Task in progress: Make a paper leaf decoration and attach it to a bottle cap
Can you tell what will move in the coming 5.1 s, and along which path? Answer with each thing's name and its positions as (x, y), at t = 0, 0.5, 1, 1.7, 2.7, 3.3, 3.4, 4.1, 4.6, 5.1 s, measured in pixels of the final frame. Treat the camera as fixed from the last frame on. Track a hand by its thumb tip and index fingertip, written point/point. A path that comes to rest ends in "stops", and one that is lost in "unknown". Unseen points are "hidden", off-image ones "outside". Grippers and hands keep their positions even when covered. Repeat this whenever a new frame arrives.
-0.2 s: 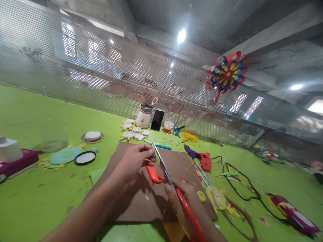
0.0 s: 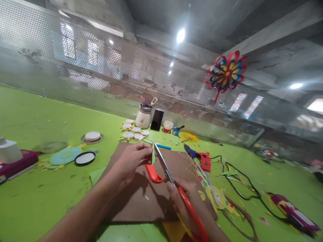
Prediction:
scissors with red and yellow handles: (175, 186) (179, 184) (183, 186) (183, 189) (184, 174) (189, 194) stops
small green paper leaf: (153, 155) (153, 156) (156, 150) (156, 150) (155, 153) (162, 167) (162, 168) (169, 164) (166, 162) (165, 167)
left hand: (156, 151)/(153, 153) (157, 151)/(154, 151) (158, 153)/(157, 153) (159, 155)/(157, 156) (158, 154)/(156, 155) (166, 169)/(166, 163) (167, 171)/(167, 164) (171, 163)/(168, 164) (169, 167)/(168, 165) (168, 161)/(163, 165)
right hand: (164, 187)/(161, 187) (174, 185)/(166, 191) (175, 188)/(169, 189) (174, 191)/(168, 186) (178, 172)/(179, 166) (172, 169)/(165, 163) (168, 171)/(161, 167) (169, 168)/(169, 171) (169, 168)/(170, 170) (164, 174)/(166, 176)

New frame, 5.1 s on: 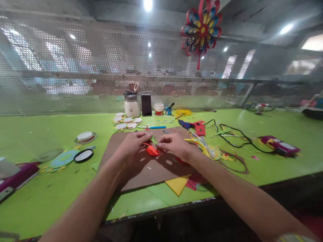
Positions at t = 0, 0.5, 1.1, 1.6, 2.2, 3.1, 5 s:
small green paper leaf: (154, 141) (151, 138) (154, 136) (153, 136) (143, 132) (130, 127) hidden
left hand: (155, 135)/(152, 140) (140, 126)/(144, 132) (157, 138)/(154, 142) (148, 127)/(151, 135) (146, 129)/(143, 131) (134, 125)/(130, 126) unknown
right hand: (154, 147)/(157, 148) (152, 145)/(156, 146) (152, 143)/(155, 148) (151, 144)/(155, 149) (152, 147)/(153, 152) (190, 133)/(194, 138) (192, 142)/(186, 141)

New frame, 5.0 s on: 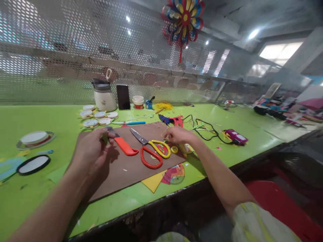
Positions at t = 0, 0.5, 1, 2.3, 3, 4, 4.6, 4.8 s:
scissors with red and yellow handles: (148, 146) (148, 146) (148, 146) (148, 146) (148, 146) (148, 146) (150, 139) (148, 141)
small green paper leaf: hidden (106, 137) hidden (109, 138) (84, 132) (123, 141) hidden hidden
thin green paper strip: hidden (165, 135) (168, 126) hidden hidden hidden hidden hidden
right hand: (170, 140)/(165, 139) (171, 135)/(169, 138) (169, 126)/(168, 127) (165, 129)/(166, 135) (163, 131)/(164, 136) (167, 158)/(168, 156) (168, 143)/(169, 144) (165, 145)/(166, 147)

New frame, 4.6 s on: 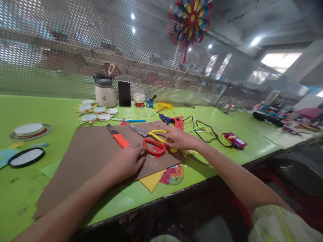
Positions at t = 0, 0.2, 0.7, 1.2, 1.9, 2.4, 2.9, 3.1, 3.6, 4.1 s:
scissors with red and yellow handles: (149, 138) (147, 140) (149, 137) (147, 136) (144, 138) (142, 146) (143, 143) (143, 144) (150, 137) (146, 142)
red paper piece: (157, 149) (157, 149) (157, 149) (159, 153) (145, 138) (136, 128) (122, 123) (120, 121) (114, 118) (101, 118)
left hand: (146, 155)/(148, 153) (149, 158)/(150, 153) (147, 148)/(148, 148) (146, 144)/(147, 143) (147, 148)/(150, 147) (136, 137)/(139, 139) (123, 131)/(120, 130) (122, 129)/(120, 130) (117, 126)/(115, 128) (110, 124)/(105, 130)
right hand: (167, 143)/(169, 144) (164, 145)/(165, 147) (169, 152)/(170, 153) (167, 151)/(169, 154) (175, 146)/(174, 148) (148, 132)/(144, 130) (150, 143)/(146, 139) (152, 153)/(144, 144) (148, 143)/(146, 134) (139, 144)/(141, 146)

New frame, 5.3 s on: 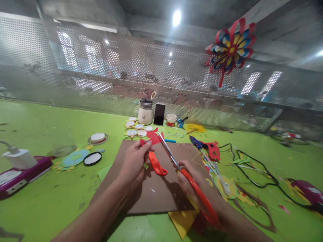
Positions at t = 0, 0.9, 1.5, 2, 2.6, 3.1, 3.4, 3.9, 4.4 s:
scissors with red and yellow handles: (180, 169) (179, 171) (179, 171) (179, 171) (183, 171) (198, 172) (203, 182) (202, 182) (199, 179)
small green paper leaf: (146, 165) (147, 167) (147, 168) (146, 167) (147, 168) (143, 167) (140, 169) stops
red paper piece: (152, 138) (156, 138) (155, 139) (155, 139) (157, 140) (158, 149) (157, 154) (157, 152) (155, 153)
left hand: (155, 143)/(151, 146) (152, 143)/(151, 148) (155, 144)/(153, 149) (155, 144)/(152, 149) (156, 145)/(153, 149) (155, 151)/(150, 153) (150, 158)/(149, 155) (151, 156)/(149, 154) (153, 156)/(149, 155)
right hand: (177, 172)/(175, 174) (175, 173)/(173, 173) (173, 178)/(172, 172) (173, 178)/(173, 174) (176, 171)/(176, 174) (195, 181)/(189, 177) (204, 198)/(191, 182) (202, 194)/(192, 182) (196, 193)/(190, 183)

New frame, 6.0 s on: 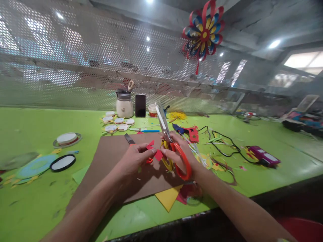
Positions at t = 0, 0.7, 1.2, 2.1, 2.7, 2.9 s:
scissors with red and yellow handles: (170, 143) (174, 151) (176, 156) (177, 156) (177, 154) (174, 148)
small green paper leaf: hidden (140, 167) (135, 165) (127, 161) stops
red paper piece: (154, 151) (154, 144) (143, 138) (142, 142) stops
left hand: (159, 150)/(157, 153) (155, 146)/(152, 150) (141, 141)/(138, 145) (144, 143)/(142, 148) (144, 143)/(142, 149) (145, 142)/(143, 146)

